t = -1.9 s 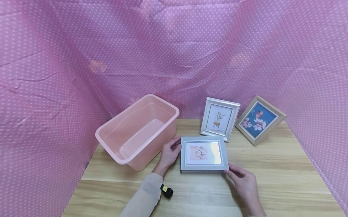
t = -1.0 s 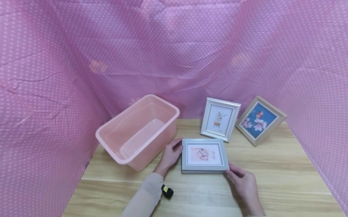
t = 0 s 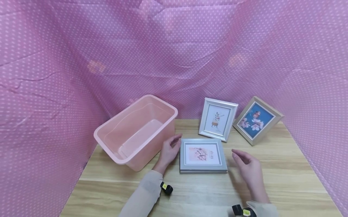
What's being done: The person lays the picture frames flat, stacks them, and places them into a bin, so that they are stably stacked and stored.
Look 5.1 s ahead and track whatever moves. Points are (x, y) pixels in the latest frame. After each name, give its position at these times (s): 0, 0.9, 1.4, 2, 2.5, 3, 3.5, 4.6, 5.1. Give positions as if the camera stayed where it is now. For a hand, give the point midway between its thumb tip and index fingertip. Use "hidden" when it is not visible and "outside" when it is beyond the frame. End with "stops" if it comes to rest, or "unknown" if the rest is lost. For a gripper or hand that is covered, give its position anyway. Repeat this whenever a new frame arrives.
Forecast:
white picture frame with potted plant print: (217, 119) (217, 119) (217, 119) (217, 119) (217, 119) (217, 119) (218, 119) (223, 112) (222, 113)
left hand: (178, 137) (184, 133) (186, 130) (189, 127) (191, 127) (192, 126) (194, 126) (194, 123) (196, 121)
right hand: (230, 151) (235, 134) (236, 126) (236, 118) (235, 114) (232, 112) (231, 113) (238, 106) (237, 105)

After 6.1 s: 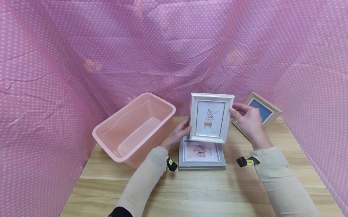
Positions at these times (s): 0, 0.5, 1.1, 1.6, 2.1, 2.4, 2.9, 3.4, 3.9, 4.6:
white picture frame with potted plant print: (210, 118) (208, 120) (209, 118) (208, 119) (207, 119) (206, 119) (204, 120) (204, 123) (203, 124) (202, 126)
left hand: (187, 121) (184, 122) (185, 129) (184, 137) (183, 137) (181, 137) (177, 135) (174, 135) (171, 134) (170, 132)
right hand: (226, 106) (224, 108) (224, 107) (224, 107) (223, 108) (224, 106) (226, 106) (225, 110) (225, 114) (227, 123)

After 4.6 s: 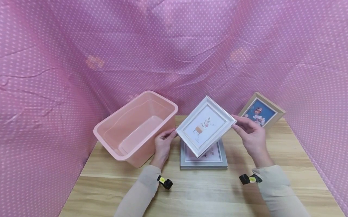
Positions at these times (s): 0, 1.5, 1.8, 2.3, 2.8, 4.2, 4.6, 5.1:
white picture frame with potted plant print: (204, 125) (203, 132) (203, 135) (203, 140) (203, 144) (203, 147) stops
left hand: (172, 131) (172, 128) (173, 128) (176, 130) (178, 133) (178, 136) (176, 133) (179, 129)
right hand: (230, 122) (227, 143) (226, 147) (224, 155) (223, 159) (223, 162) (233, 155) (244, 145)

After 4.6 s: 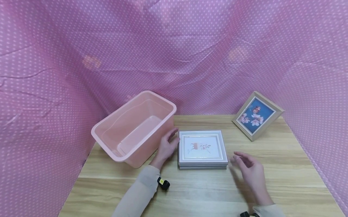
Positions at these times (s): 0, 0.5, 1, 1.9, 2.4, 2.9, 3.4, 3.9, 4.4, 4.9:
left hand: (175, 133) (178, 129) (181, 129) (192, 128) (200, 128) (206, 130) (207, 130) (204, 129) (202, 127) (200, 127)
right hand: (231, 154) (243, 145) (251, 137) (263, 127) (268, 125) (275, 122) (268, 120) (266, 122) (271, 120) (273, 117)

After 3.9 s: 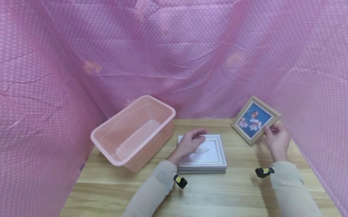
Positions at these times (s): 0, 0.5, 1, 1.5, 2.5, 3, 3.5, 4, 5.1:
wooden picture frame with blue butterfly print: (255, 120) (259, 119) (257, 118) (251, 117) (236, 119) (228, 119) (219, 121) (211, 124) (205, 127)
left hand: (203, 133) (201, 132) (199, 131) (198, 131) (197, 130) (196, 129) (192, 129) (187, 128) (183, 131)
right hand: (264, 126) (269, 124) (270, 121) (266, 117) (251, 116) (242, 114) (232, 115) (225, 117) (218, 120)

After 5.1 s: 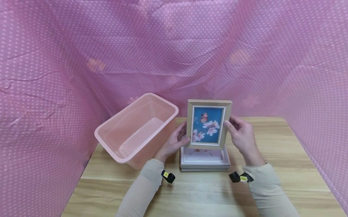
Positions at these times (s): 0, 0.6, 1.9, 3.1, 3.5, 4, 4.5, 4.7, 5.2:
left hand: (186, 129) (187, 133) (184, 142) (180, 141) (179, 140) (178, 141) (176, 141) (176, 140) (174, 140)
right hand: (221, 118) (221, 118) (221, 118) (228, 111) (228, 111) (229, 112) (230, 115) (231, 116) (231, 120)

